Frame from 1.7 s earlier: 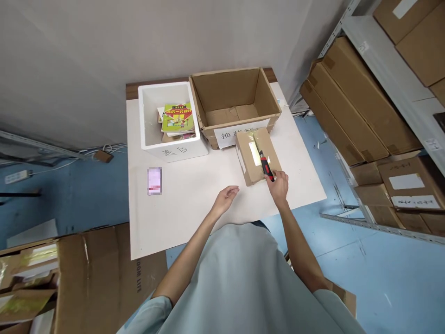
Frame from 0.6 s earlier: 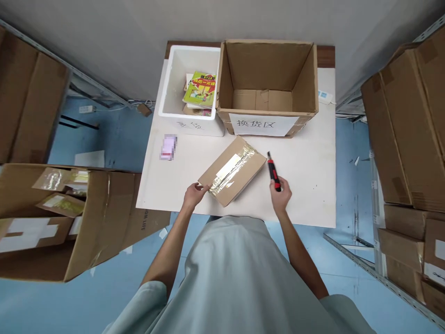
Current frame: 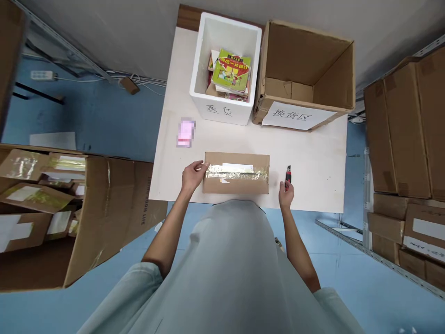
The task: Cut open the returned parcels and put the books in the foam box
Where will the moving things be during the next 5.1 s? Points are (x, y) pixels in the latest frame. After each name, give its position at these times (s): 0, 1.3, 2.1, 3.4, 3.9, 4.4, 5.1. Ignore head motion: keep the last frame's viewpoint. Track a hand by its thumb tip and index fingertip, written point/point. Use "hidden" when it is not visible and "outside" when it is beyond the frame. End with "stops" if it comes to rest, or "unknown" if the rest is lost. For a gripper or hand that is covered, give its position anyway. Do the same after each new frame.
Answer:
small taped cardboard parcel: (236, 173) (239, 167) (246, 168) (248, 159) (265, 154) (249, 160) (238, 159)
left hand: (207, 163)/(204, 162) (203, 176)/(206, 173) (215, 168)/(214, 164) (220, 166)/(222, 168) (260, 185)/(259, 172) (225, 174)/(224, 174) (206, 176)/(204, 176)
right hand: (282, 180)/(284, 180) (270, 183)/(268, 180) (274, 174)/(274, 169) (273, 169)/(271, 167) (295, 172)/(290, 176) (278, 172)/(276, 174) (261, 176)/(261, 172)

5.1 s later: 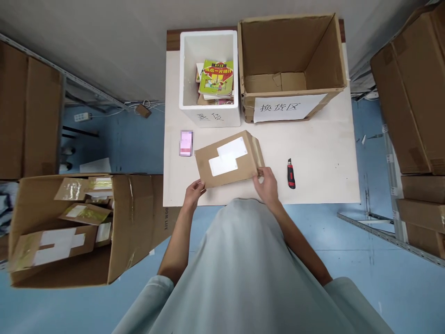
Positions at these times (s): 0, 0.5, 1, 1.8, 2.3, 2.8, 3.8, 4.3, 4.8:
small taped cardboard parcel: (229, 160) (240, 159) (246, 170) (245, 174) (242, 175) (238, 176) (245, 176) (246, 177) (242, 177)
red and black utility knife: (291, 174) (291, 174) (291, 174) (290, 169) (241, 176) (224, 181) (289, 174) stops
left hand: (205, 180)/(205, 179) (217, 154)/(208, 148) (218, 180)/(215, 176) (220, 180)/(221, 173) (221, 182)/(222, 174) (222, 183)/(224, 175) (221, 182)/(221, 174) (223, 180)/(221, 174) (224, 182)/(217, 170)
right hand: (254, 173)/(254, 169) (263, 147)/(266, 144) (279, 177)/(277, 179) (287, 168)/(290, 168) (239, 178)/(245, 176) (225, 185)/(232, 181) (278, 177)/(281, 179) (287, 174)/(285, 175) (284, 175)/(278, 174)

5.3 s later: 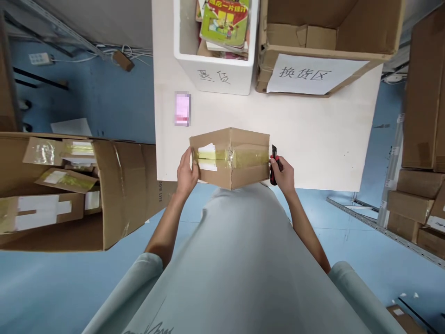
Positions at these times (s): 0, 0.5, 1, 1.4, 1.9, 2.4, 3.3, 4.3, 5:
small taped cardboard parcel: (230, 159) (220, 156) (228, 166) (228, 170) (228, 170) (228, 170) (233, 167) stops
red and black utility knife: (274, 164) (261, 160) (264, 166) (213, 180) (207, 183) (204, 182) (235, 186) (271, 168) (271, 164)
left hand: (198, 159)/(193, 146) (192, 167)/(195, 147) (210, 152)/(216, 129) (212, 156)/(220, 149) (213, 156)/(220, 149) (213, 158)/(220, 150) (214, 155)/(218, 146) (260, 168)/(263, 160) (256, 170)/(262, 161)
right hand: (272, 158)/(269, 161) (257, 154)/(258, 156) (258, 164)/(262, 164) (206, 187)/(217, 169) (204, 191)/(212, 172) (207, 199)/(213, 176) (233, 194)/(235, 179) (272, 174)/(267, 172) unknown

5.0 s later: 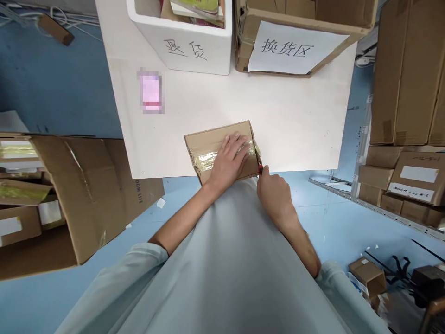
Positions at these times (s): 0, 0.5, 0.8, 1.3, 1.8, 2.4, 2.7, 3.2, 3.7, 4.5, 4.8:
small taped cardboard parcel: (222, 153) (196, 163) (192, 165) (241, 142) (246, 138) (246, 138) (247, 139) (247, 140) (241, 141) (226, 136) (238, 134)
red and black utility knife: (260, 148) (259, 147) (241, 152) (283, 147) (244, 141) (226, 141) (248, 141) (299, 141) (300, 137) (268, 140) (274, 123)
left hand: (245, 155)/(251, 146) (196, 176)/(196, 156) (180, 182)/(167, 161) (210, 147)/(204, 134) (218, 143)/(217, 136) (215, 145)/(217, 137) (215, 145)/(216, 137) (215, 144)/(214, 137) (212, 140)/(208, 136) (208, 143)/(205, 126) (212, 148)/(212, 133)

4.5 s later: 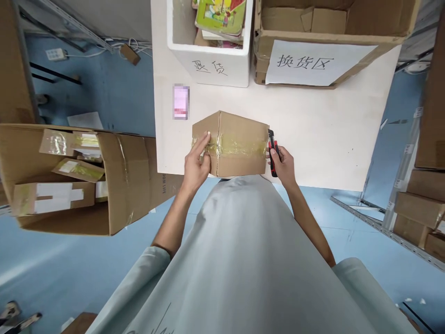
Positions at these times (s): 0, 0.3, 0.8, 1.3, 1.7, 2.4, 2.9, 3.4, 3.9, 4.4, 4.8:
small taped cardboard parcel: (231, 145) (239, 144) (232, 152) (227, 153) (226, 152) (233, 154) (231, 153) (235, 148) stops
red and black utility knife: (273, 152) (262, 139) (255, 161) (193, 173) (173, 164) (199, 172) (218, 178) (277, 168) (261, 159) (261, 172) (274, 186)
left hand: (212, 151)/(213, 134) (216, 155)/(220, 141) (206, 138)/(212, 127) (218, 136)/(223, 128) (217, 136)/(222, 128) (216, 137)/(221, 129) (212, 134)/(212, 123) (262, 157)/(265, 155) (260, 158)/(263, 158) (259, 160)/(265, 162) (258, 156)/(262, 156)
right hand: (272, 147)/(267, 149) (273, 142)/(273, 140) (267, 163)/(272, 154) (217, 170)/(226, 162) (203, 164)/(210, 158) unknown

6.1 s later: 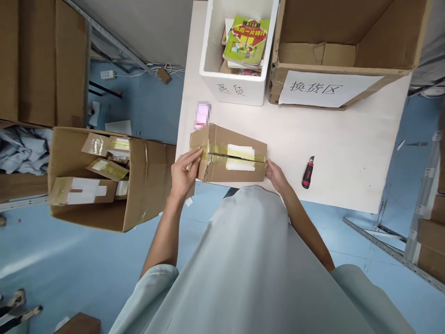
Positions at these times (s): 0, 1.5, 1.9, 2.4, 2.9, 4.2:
small taped cardboard parcel: (229, 155) (261, 150) (265, 148) (269, 150) stops
white and pink book: hidden (267, 134) (267, 134) (269, 137) (291, 119) (272, 115)
left hand: (201, 158)/(204, 150) (231, 173)/(235, 152) (261, 146)/(267, 135) (263, 130)/(266, 133) (293, 98)/(289, 112) (254, 114)/(254, 100)
right hand: (267, 158)/(260, 162) (291, 134)/(302, 119) (288, 140)/(301, 125) (305, 137)/(311, 128) (315, 125)/(304, 114) (302, 114)/(289, 114)

